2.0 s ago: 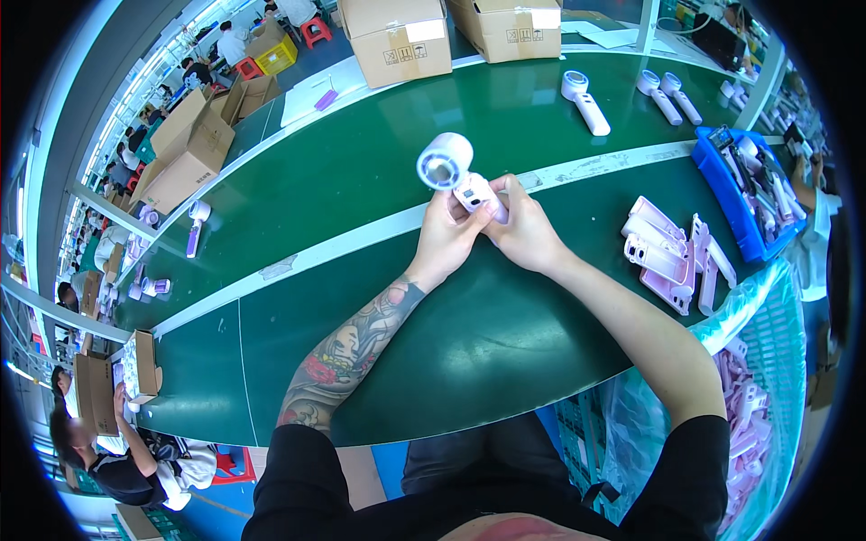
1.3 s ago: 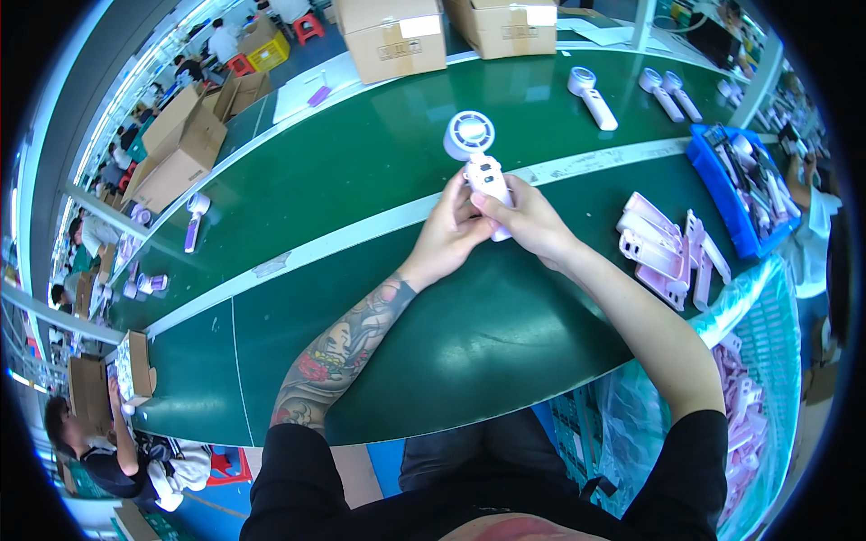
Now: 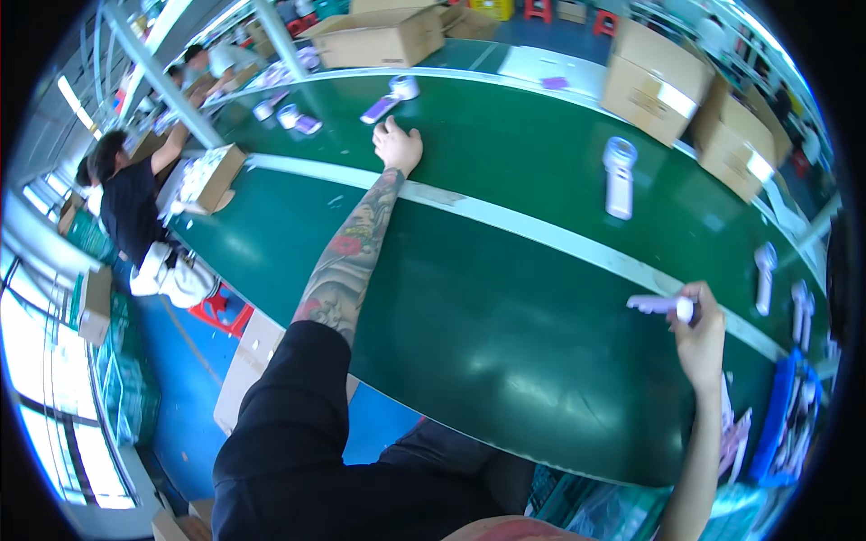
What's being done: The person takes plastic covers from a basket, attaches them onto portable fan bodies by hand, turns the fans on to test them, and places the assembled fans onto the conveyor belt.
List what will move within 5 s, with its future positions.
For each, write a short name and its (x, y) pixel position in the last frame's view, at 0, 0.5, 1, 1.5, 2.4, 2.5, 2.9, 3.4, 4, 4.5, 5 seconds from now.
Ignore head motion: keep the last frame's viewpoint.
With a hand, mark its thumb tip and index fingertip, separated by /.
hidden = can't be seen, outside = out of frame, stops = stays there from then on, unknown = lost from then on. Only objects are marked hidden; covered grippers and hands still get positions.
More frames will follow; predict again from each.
lilac handheld fan: (390, 100) (387, 94) (410, 94) (590, 189) (655, 247) (659, 254) (665, 256) (689, 272) (690, 265) (647, 186) (698, 215)
lilac handheld fan: (299, 120) (299, 120) (299, 120) (299, 120) (299, 120) (299, 120) (299, 120) (299, 120) (299, 120) (299, 120) (354, 118)
pink plastic cover: (659, 306) (629, 319) (594, 311) (645, 299) (629, 278) (629, 277) (631, 272) (645, 287) (624, 263) hidden hidden
pink plastic cover: hidden hidden hidden hidden hidden hidden hidden hidden hidden (705, 386) (669, 320)
left hand: (414, 131)/(390, 118) (399, 116)/(378, 106) (447, 114)/(443, 119) (611, 187)/(617, 200) (633, 260)/(645, 246) (633, 267)/(644, 249) (629, 286)/(639, 250) (637, 309)/(650, 253) (618, 263)/(623, 234) (574, 171)/(564, 155) (404, 120)/(385, 107)
right hand: (680, 323)/(681, 302) (643, 337)/(630, 298) (611, 333)/(597, 293) (647, 328)/(645, 288) (623, 286)/(647, 249) (623, 285)/(650, 250) (622, 298)/(631, 279) (641, 289)/(626, 279) (647, 286)/(634, 272) (698, 400)/(711, 382) (662, 336)/(677, 302)

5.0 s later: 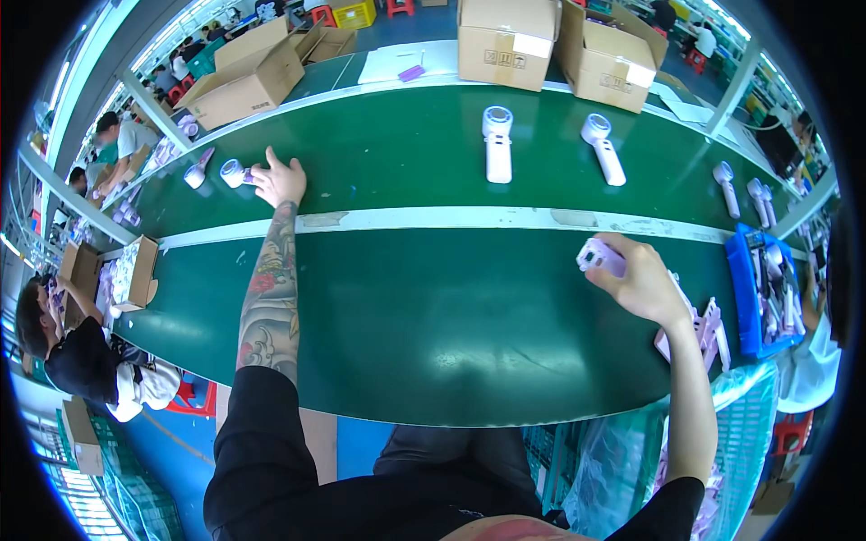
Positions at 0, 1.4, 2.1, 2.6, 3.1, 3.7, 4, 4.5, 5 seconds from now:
lilac handheld fan: (244, 174) (505, 196) (549, 210) (552, 216) (585, 222) (570, 195) (489, 154) (666, 239) (666, 239)
pink plastic cover: (601, 258) (542, 219) (532, 237) (531, 233) (551, 238) hidden hidden hidden hidden
left hand: (292, 158)/(271, 151) (499, 185)/(515, 187) (529, 226)/(536, 197) (537, 250)/(535, 207) (549, 272)/(551, 210) (510, 204)/(508, 176) (445, 152)/(445, 144) (508, 205)/(516, 187) (514, 219)/(524, 210)
right hand: (599, 275)/(603, 239) (541, 235)/(545, 215) (525, 246)/(546, 207) (532, 268)/(533, 240) (540, 250)/(528, 241) (587, 256)/(577, 241) (751, 335)/(737, 333) (665, 431)/(698, 395) (662, 418)/(686, 389)

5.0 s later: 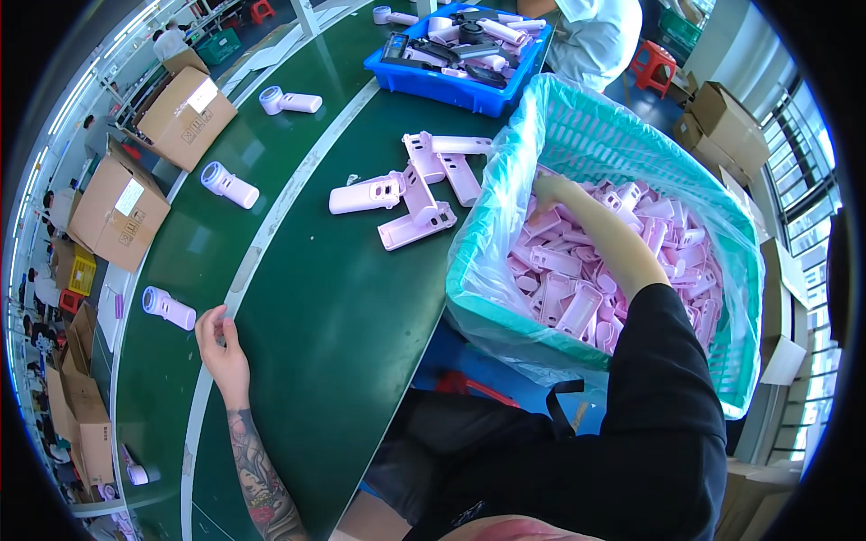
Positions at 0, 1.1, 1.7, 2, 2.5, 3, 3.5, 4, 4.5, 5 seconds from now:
bunch of pink plastic covers: (545, 197) (561, 142) (385, 139) (382, 156) (407, 154) stops
bunch of pink plastic covers: hidden hidden hidden hidden hidden hidden (563, 201) (563, 203) (564, 202) (575, 170)
right hand: (534, 220)/(521, 180) (566, 165)/(575, 158) (414, 152)/(413, 123) (395, 176)/(398, 138) (563, 208)/(558, 181) (567, 210)/(544, 191) (570, 209)/(546, 200) (569, 208)/(550, 199) (578, 215)/(561, 222) (582, 178)/(564, 155)

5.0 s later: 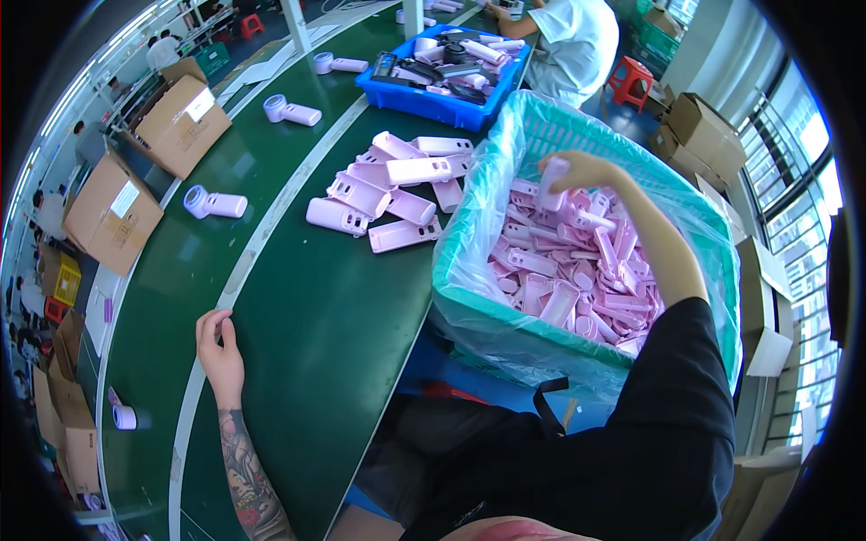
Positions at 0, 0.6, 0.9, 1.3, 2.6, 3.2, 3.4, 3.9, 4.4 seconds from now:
bunch of pink plastic covers: (552, 183) (370, 207) (368, 216) (386, 211) (386, 211) (386, 211) (386, 211) hidden hidden
bunch of pink plastic covers: hidden hidden hidden hidden (537, 247) (560, 175) (506, 126) (362, 184) (344, 200)
right hand: (558, 189)/(541, 168) (377, 236)/(371, 201) (358, 246)/(349, 205) (512, 171)/(531, 176) (540, 258)/(529, 243) (564, 169)/(556, 151) (512, 111)/(499, 82) (371, 155)/(363, 150) (336, 177)/(305, 180)

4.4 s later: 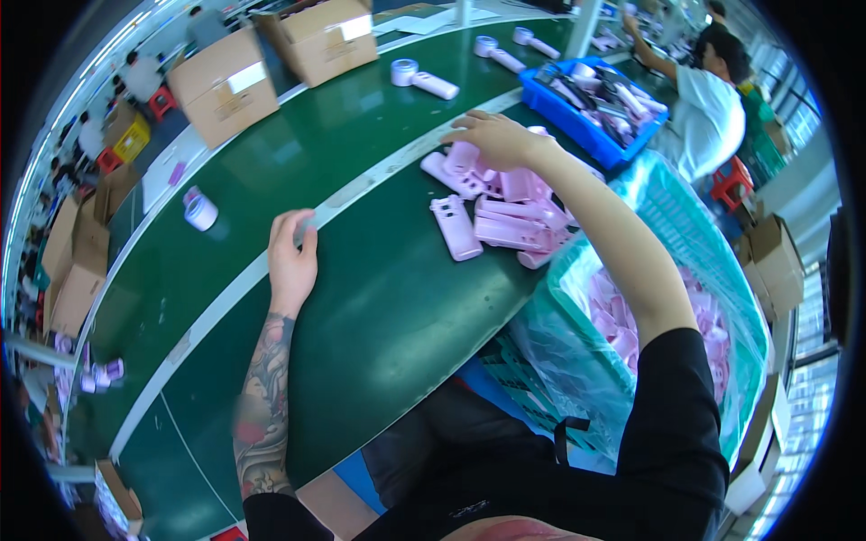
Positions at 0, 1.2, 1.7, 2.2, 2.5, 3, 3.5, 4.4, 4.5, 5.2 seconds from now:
lilac handheld fan: (199, 208) (272, 223) (290, 225) (293, 224) (317, 219) (307, 209) (331, 198) (341, 161) (380, 87) (380, 87)
pink plastic cover: (456, 227) (456, 227) (456, 227) (456, 227) (456, 227) (456, 227) (456, 227) (456, 227) (456, 227) (371, 271)
left hand: (313, 229)/(312, 213) (228, 215)/(256, 198) (256, 217)/(288, 198) (304, 223)/(298, 198) (318, 225)/(304, 194) (345, 231)/(337, 212) (303, 218)/(324, 209) (313, 220)/(323, 207) (310, 220)/(320, 207) (249, 227)/(232, 214)
right hand: (479, 150)/(450, 138) (341, 232)/(336, 205) (342, 240)/(332, 217) (348, 238)/(333, 215) (348, 240)/(339, 216) (346, 238)/(345, 211) (348, 190)/(339, 211) (360, 173)/(358, 177) (376, 188)/(374, 180) (382, 244)/(354, 222)

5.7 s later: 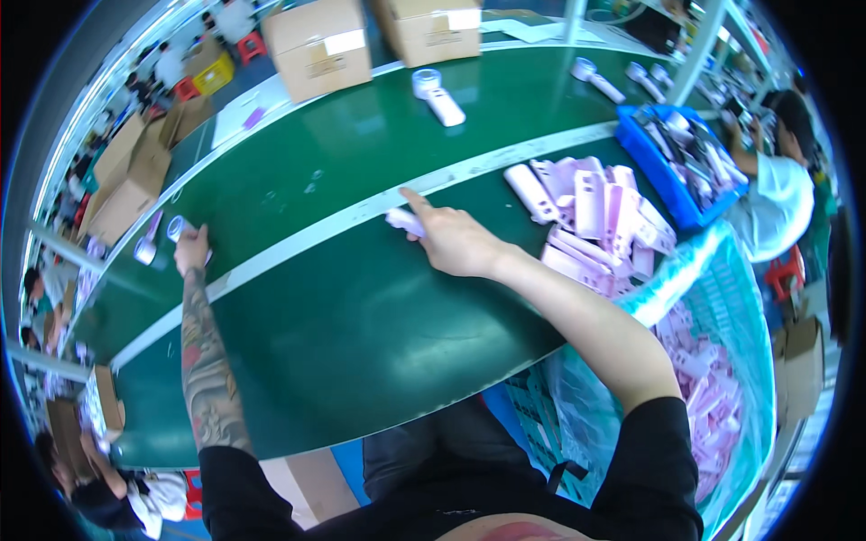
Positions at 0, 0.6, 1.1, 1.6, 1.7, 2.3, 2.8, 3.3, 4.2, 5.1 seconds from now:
lilac handheld fan: (187, 237) (329, 177) (378, 199) (348, 200) (346, 203) (408, 195) (446, 195) (419, 189) (399, 198) (285, 233)
pink plastic cover: (405, 220) (456, 212) (409, 198) (377, 223) (372, 222) (416, 225) (458, 220) (433, 207) (419, 204) hidden
left hand: (217, 213)/(213, 215) (314, 168)/(329, 162) (373, 186)/(394, 180) (396, 196)/(401, 178) (399, 201)/(398, 177) (419, 221)/(408, 182) (405, 210)/(398, 178) (411, 215)/(397, 185) (421, 214)/(405, 175) (395, 202)/(395, 178)
right hand: (428, 242)/(409, 200) (421, 205)/(417, 201) (422, 206)/(418, 184) (412, 225)/(406, 187) (411, 227)/(406, 184) (419, 202)/(405, 195) (405, 217)/(398, 199) (412, 238)/(408, 199) (427, 220)/(414, 193) (432, 184)/(424, 196)

